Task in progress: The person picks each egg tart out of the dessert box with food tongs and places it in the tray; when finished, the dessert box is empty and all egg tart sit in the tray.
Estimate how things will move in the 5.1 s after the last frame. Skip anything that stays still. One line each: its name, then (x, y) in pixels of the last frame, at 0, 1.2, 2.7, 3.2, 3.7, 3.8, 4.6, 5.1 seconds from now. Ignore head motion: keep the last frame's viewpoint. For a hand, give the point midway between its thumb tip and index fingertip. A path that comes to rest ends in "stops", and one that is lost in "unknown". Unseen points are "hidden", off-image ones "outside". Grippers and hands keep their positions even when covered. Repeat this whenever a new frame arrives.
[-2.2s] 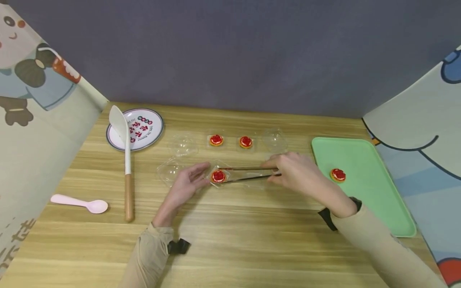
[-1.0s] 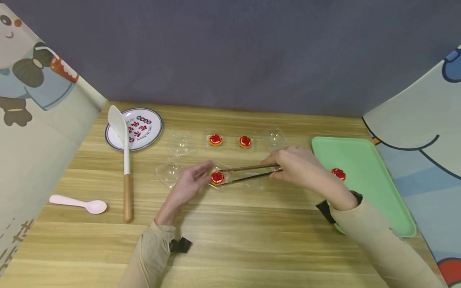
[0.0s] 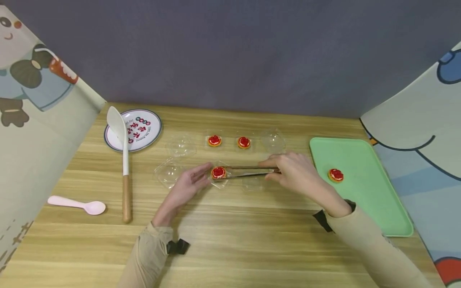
metal food tongs: (247, 172) (334, 175) hidden hidden hidden (404, 202) (299, 157) (255, 142)
red-topped egg tart: (218, 173) (290, 156) hidden hidden (364, 180) stops
left hand: (211, 174) (213, 173) (213, 173) (214, 173) (209, 160) (206, 155) (206, 136) (207, 136)
right hand: (264, 173) (354, 184) unknown

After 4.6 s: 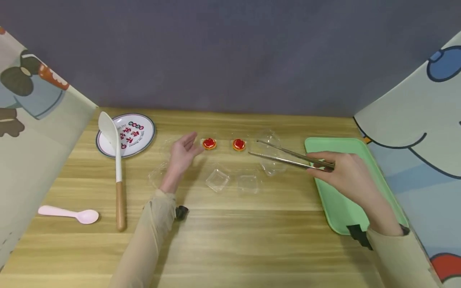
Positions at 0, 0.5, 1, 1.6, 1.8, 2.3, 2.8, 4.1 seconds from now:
metal food tongs: (294, 158) (250, 144) (239, 144) (238, 143) (237, 143) (235, 143) (234, 143) (245, 143)
red-topped egg tart: (209, 144) (209, 144) (209, 144) (211, 144) (211, 145) (211, 145) (211, 145) (218, 142)
right hand: (310, 165) (265, 148) (256, 147) (252, 145) (251, 145) (249, 144) (247, 144) (260, 144)

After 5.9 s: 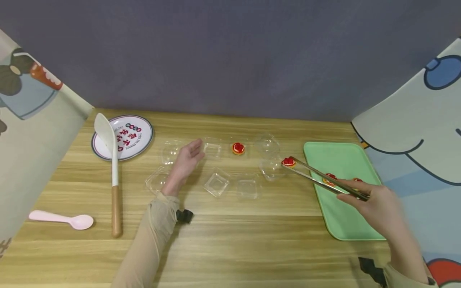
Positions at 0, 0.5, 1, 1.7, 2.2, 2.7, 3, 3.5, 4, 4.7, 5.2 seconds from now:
metal food tongs: (326, 180) (360, 206) (382, 236) (384, 247) (388, 244) (351, 202) (316, 177) (279, 154) (271, 151) (268, 150) (266, 150)
red-topped egg tart: (288, 162) (319, 176) (339, 199) (341, 209) stops
left hand: (203, 146) (203, 145) (204, 145) (203, 145) (203, 145) (209, 138) (227, 138) (237, 143) (234, 145) stops
right hand: (343, 191) (377, 217) (400, 252) (408, 267) (412, 263) (367, 215) (333, 188) (295, 160) (286, 156) (283, 154) (280, 154)

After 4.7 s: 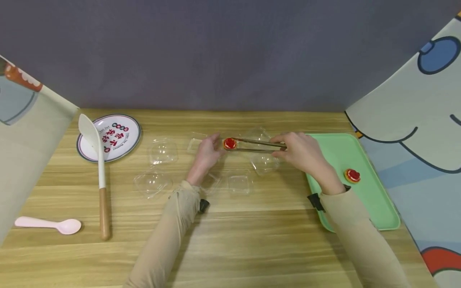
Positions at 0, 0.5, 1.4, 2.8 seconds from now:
metal food tongs: (258, 146) (256, 145) (255, 146) (276, 148)
red-topped egg tart: (230, 144) (228, 145) (227, 145) (243, 142)
right hand: (273, 149) (270, 149) (269, 149) (292, 154)

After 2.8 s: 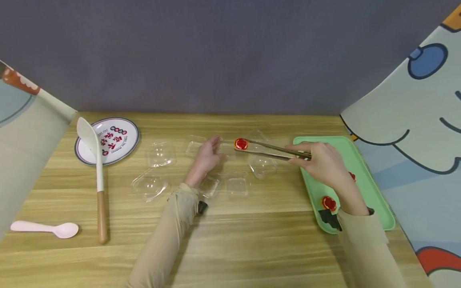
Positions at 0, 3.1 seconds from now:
red-topped egg tart: (241, 144) (358, 207)

